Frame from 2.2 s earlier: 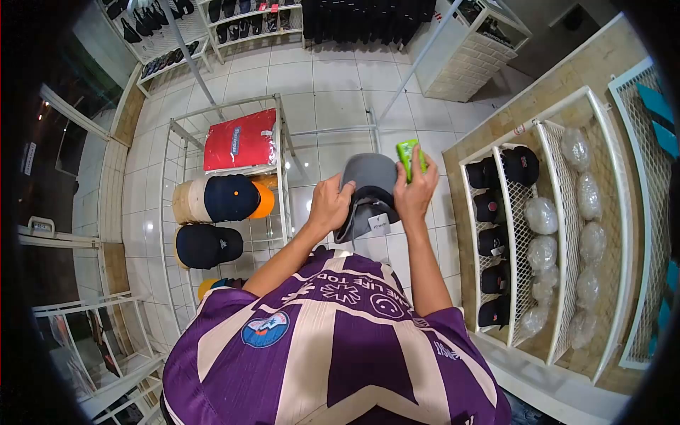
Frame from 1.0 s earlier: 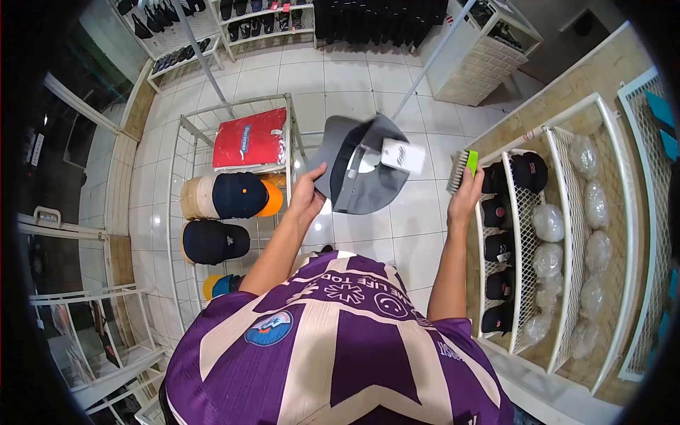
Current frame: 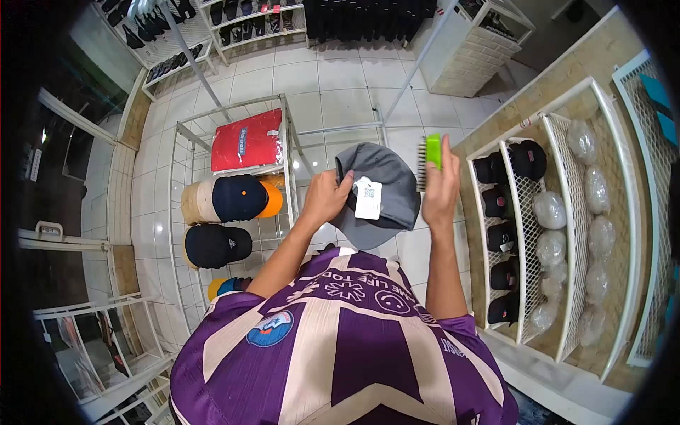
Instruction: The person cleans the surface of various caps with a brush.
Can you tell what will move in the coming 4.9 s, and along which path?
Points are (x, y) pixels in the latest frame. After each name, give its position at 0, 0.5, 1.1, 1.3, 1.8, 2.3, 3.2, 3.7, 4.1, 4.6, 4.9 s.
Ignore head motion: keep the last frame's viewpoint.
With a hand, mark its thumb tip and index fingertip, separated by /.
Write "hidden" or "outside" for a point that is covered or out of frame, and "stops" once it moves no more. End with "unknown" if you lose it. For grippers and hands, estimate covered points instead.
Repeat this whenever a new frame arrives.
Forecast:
grey baseball cap: (376, 194) (377, 204) (376, 168) (386, 165) (386, 192) (361, 175) (378, 177) (375, 164) (386, 162) (439, 200) (487, 211)
green cleaning brush: (430, 157) (395, 166) (427, 162) (394, 174) (411, 160) (458, 162) (407, 183) (386, 216) (408, 209) (488, 191) (524, 222)
left hand: (353, 174)/(339, 187) (366, 186)/(359, 185) (348, 167)/(344, 159) (360, 169)/(357, 160) (367, 175)/(362, 177) (332, 163)/(327, 177) (364, 182)/(371, 192) (348, 163)/(354, 172) (357, 162)/(351, 161) (423, 170)/(415, 174) (478, 180)/(463, 184)
right hand: (424, 162)/(442, 138) (380, 172)/(407, 156) (418, 173)/(443, 141) (386, 187)/(405, 157) (397, 165)/(423, 154) (448, 158)/(468, 160) (401, 196)/(416, 174) (378, 220)/(387, 193) (402, 218)/(417, 196) (480, 196)/(498, 185) (518, 227)/(535, 219)

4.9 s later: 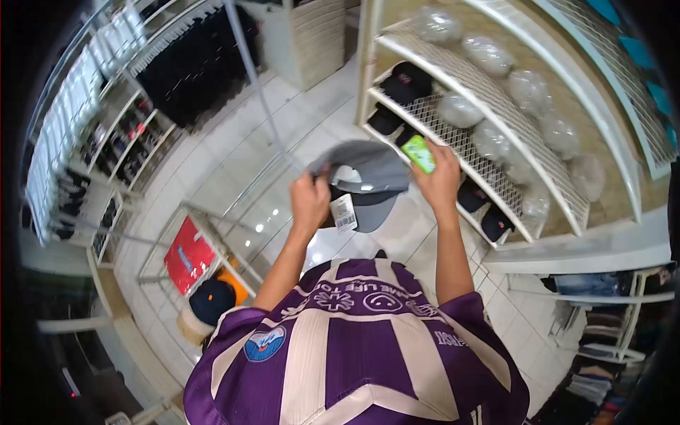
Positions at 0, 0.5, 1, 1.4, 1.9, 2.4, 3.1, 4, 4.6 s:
grey baseball cap: (361, 182) (459, 142) (453, 160) (441, 180) (445, 175) (424, 171) (399, 138) (388, 137) (391, 140)
green cleaning brush: (419, 154) (583, 64) (577, 71) stops
clear plastic stuffing wad: (459, 109) (459, 109) (459, 109) (459, 109) (459, 109) (459, 109) (442, 108) (404, 133) (402, 133)
left hand: (325, 166)/(321, 178) (436, 110)/(423, 122) (441, 132)/(430, 144) (436, 147)/(425, 164) (433, 180)/(417, 173) (404, 171)/(391, 163) (379, 138)/(375, 134) (377, 137)/(378, 124) (380, 128)/(382, 121)
right hand: (414, 164)/(428, 142) (579, 64)/(587, 56) (463, 177)/(469, 145) (443, 173)/(445, 163) (471, 150)/(479, 140) (455, 146)/(470, 134) (441, 122)/(458, 109) (390, 156)/(408, 143) (393, 163)/(397, 127)

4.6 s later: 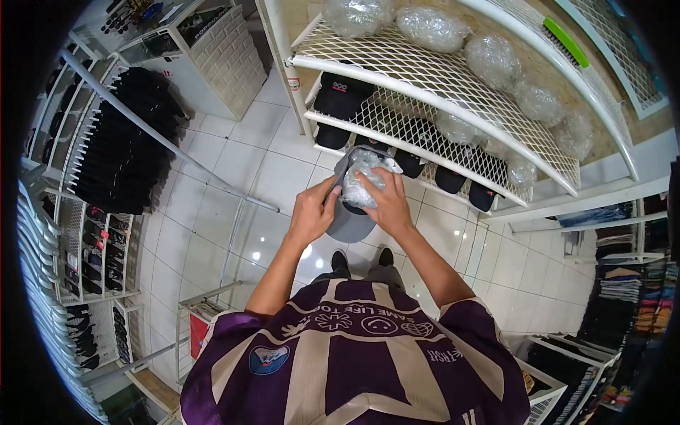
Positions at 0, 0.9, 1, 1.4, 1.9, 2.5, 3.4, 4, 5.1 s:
grey baseball cap: (356, 198) (340, 196) (346, 194) (373, 182) (377, 166) (345, 175) (388, 126) (396, 102) (390, 106)
clear plastic stuffing wad: (364, 176) (370, 185) (373, 186) (377, 169) (380, 162) (361, 177) (373, 143) hidden hidden
left hand: (338, 189)/(337, 176) (329, 183)/(330, 181) (336, 185)/(337, 182) (350, 189)/(349, 182) (353, 208)/(349, 196) (352, 188)/(342, 159) (361, 151)/(336, 142) (387, 105)/(379, 99) (391, 131)/(378, 111)
right hand: (366, 209)/(356, 174) (367, 206)/(393, 155) (368, 197)/(395, 163) (373, 167)/(402, 156) (397, 164)/(411, 152) (384, 173)/(394, 148) (387, 194)/(397, 172) (394, 139)/(385, 124) (388, 139)/(409, 121)

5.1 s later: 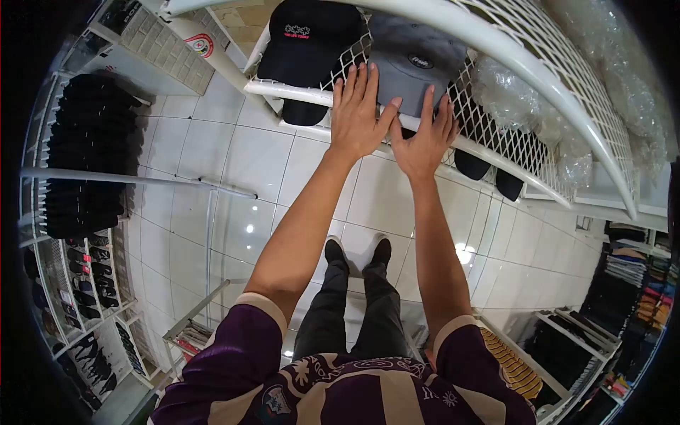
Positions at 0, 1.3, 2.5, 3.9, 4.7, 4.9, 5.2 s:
left hand: (399, 104)/(371, 66) (308, 415)/(307, 409) outside unknown
right hand: (392, 114)/(430, 85) (297, 413)/(287, 410) (260, 411)/(273, 405) unknown

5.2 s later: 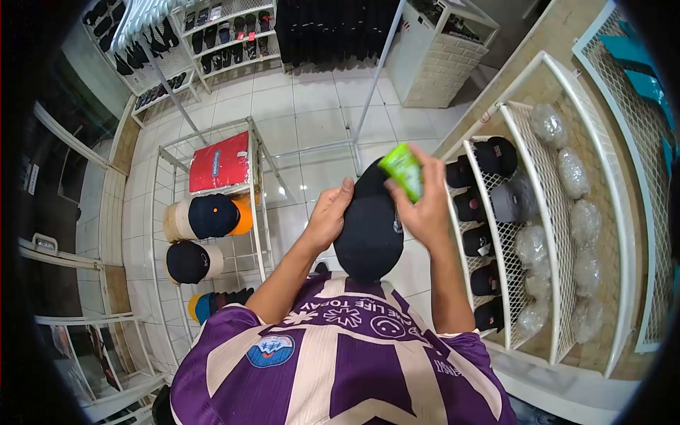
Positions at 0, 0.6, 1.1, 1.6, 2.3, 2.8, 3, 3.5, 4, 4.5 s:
green cleaning brush: (403, 171) (354, 166) (359, 158) (344, 179) (349, 173) (355, 172) (371, 166) (346, 187) (368, 169) (354, 180)
black cap with white logo: (370, 225) (309, 202) (304, 205) (319, 207) (321, 209) (322, 199) (318, 206) (313, 204) (318, 199) (313, 201)
left hand: (345, 178)/(369, 202) (307, 179)/(324, 189) (300, 182)/(319, 193) (311, 183)/(328, 191) (309, 188)/(325, 198) (299, 179)/(319, 184) (300, 188)/(321, 194) (292, 182)/(315, 187) (296, 183)/(320, 187) (288, 179)/(311, 184)
right hand: (391, 184)/(408, 147) (345, 177)/(363, 143) (342, 172)/(359, 138) (340, 190)/(355, 153) (334, 192)/(346, 155) (344, 184)/(361, 152) (355, 174)/(379, 148) (337, 200)/(349, 165) (350, 181)/(373, 156) (343, 195)/(361, 163)

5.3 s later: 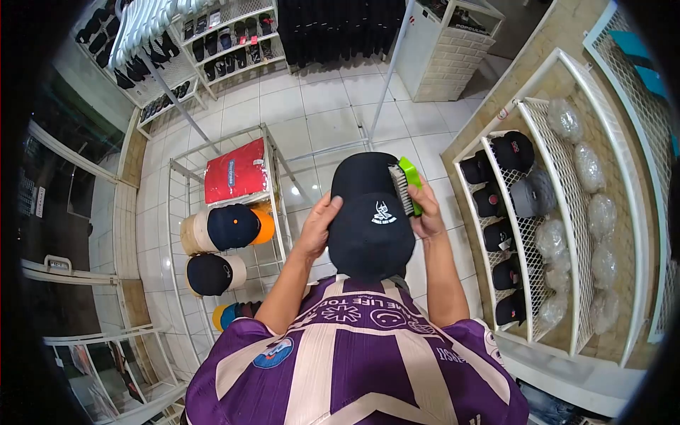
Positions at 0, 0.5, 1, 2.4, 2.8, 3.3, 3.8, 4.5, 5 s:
green cleaning brush: (406, 186) (361, 213) (381, 189) (383, 199) (395, 188) (364, 219) (390, 187) (372, 190) (429, 183)
black cap with white logo: (370, 218) (382, 244) (380, 236) (378, 233) (382, 238) (385, 234) (375, 230) (368, 226) (367, 197)
left hand: (328, 192)/(343, 187) (357, 229)/(357, 214) (364, 233)/(364, 222) (361, 237)/(360, 231) (361, 243)/(360, 236) (360, 238)/(360, 233) (357, 237)/(352, 233) (349, 229)/(348, 227) (344, 221)/(349, 211)
right hand: (414, 184)/(403, 166) (359, 235)/(354, 194) (380, 206)/(382, 170) (389, 215)/(380, 179) (393, 204)/(391, 166) (374, 232)/(358, 197) (390, 203)/(386, 167) (372, 211)/(366, 169) (431, 192)/(423, 158)

